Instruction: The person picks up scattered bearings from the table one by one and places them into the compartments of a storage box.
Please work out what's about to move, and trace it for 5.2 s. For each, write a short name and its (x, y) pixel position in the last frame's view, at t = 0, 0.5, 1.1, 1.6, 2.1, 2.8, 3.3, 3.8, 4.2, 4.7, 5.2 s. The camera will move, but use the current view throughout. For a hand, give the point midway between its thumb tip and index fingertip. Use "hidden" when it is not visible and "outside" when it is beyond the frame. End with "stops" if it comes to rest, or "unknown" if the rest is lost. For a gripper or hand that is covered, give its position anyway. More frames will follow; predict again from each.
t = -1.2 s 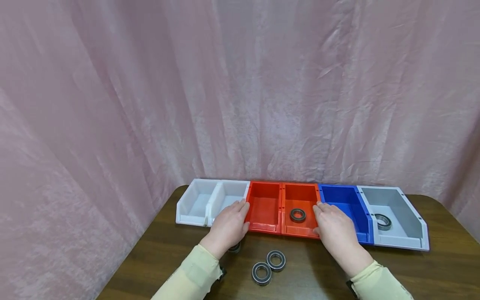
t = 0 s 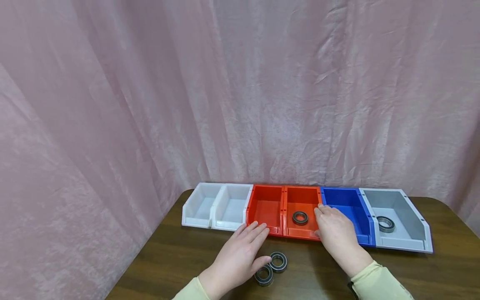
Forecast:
left hand: (267, 243) (275, 257) (277, 261) (277, 261) stops

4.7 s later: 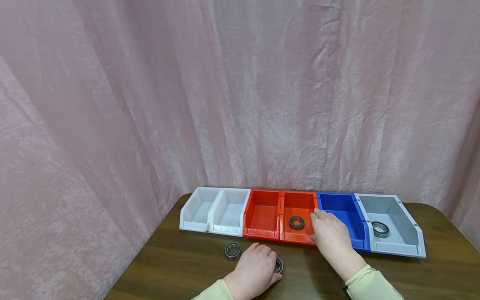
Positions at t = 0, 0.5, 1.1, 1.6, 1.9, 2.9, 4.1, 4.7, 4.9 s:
metal ball bearing: (275, 266) (275, 265) (275, 258) (269, 242) (266, 232) (263, 213) stops
left hand: (274, 268) (275, 267) (274, 259) (268, 241) (266, 231) (263, 214) (265, 207) stops

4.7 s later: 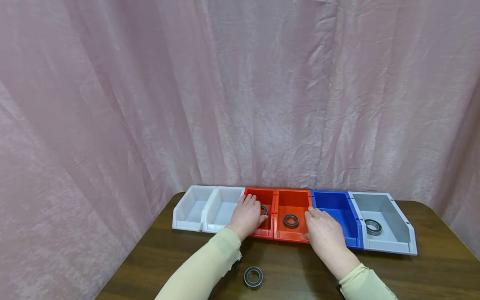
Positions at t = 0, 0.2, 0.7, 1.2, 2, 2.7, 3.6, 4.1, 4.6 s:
left hand: (260, 209) (260, 209) (260, 213) (260, 219) (260, 222) (262, 215) (264, 217) (266, 232) (264, 245)

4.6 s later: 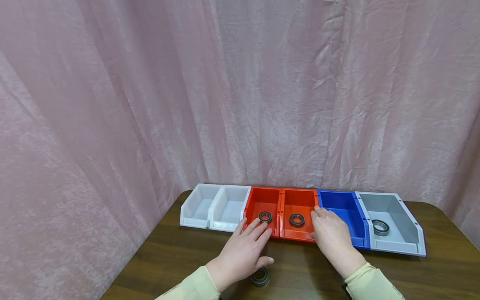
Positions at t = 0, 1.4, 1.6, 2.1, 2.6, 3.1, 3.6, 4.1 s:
left hand: (270, 243) (259, 269) (259, 271) stops

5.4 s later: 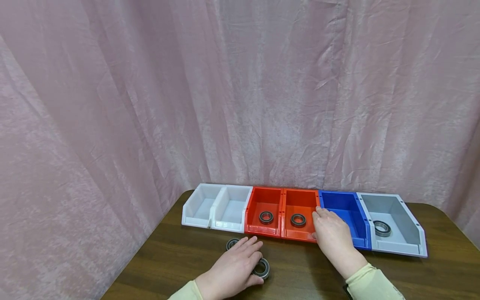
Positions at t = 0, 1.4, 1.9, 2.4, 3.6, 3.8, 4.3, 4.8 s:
metal ball bearing: (259, 268) (247, 231) (243, 221) (237, 214) (233, 205) (234, 205) stops
left hand: (260, 268) (246, 233) (241, 223) (236, 215) (232, 205) (233, 204) stops

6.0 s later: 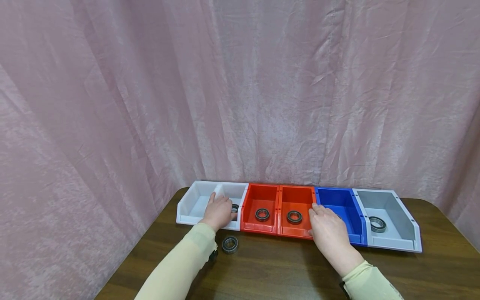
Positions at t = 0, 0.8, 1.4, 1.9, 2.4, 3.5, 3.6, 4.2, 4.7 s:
left hand: (232, 211) (231, 215) (232, 217) (231, 218) (232, 216) (231, 203) (231, 203) (236, 209) (242, 220)

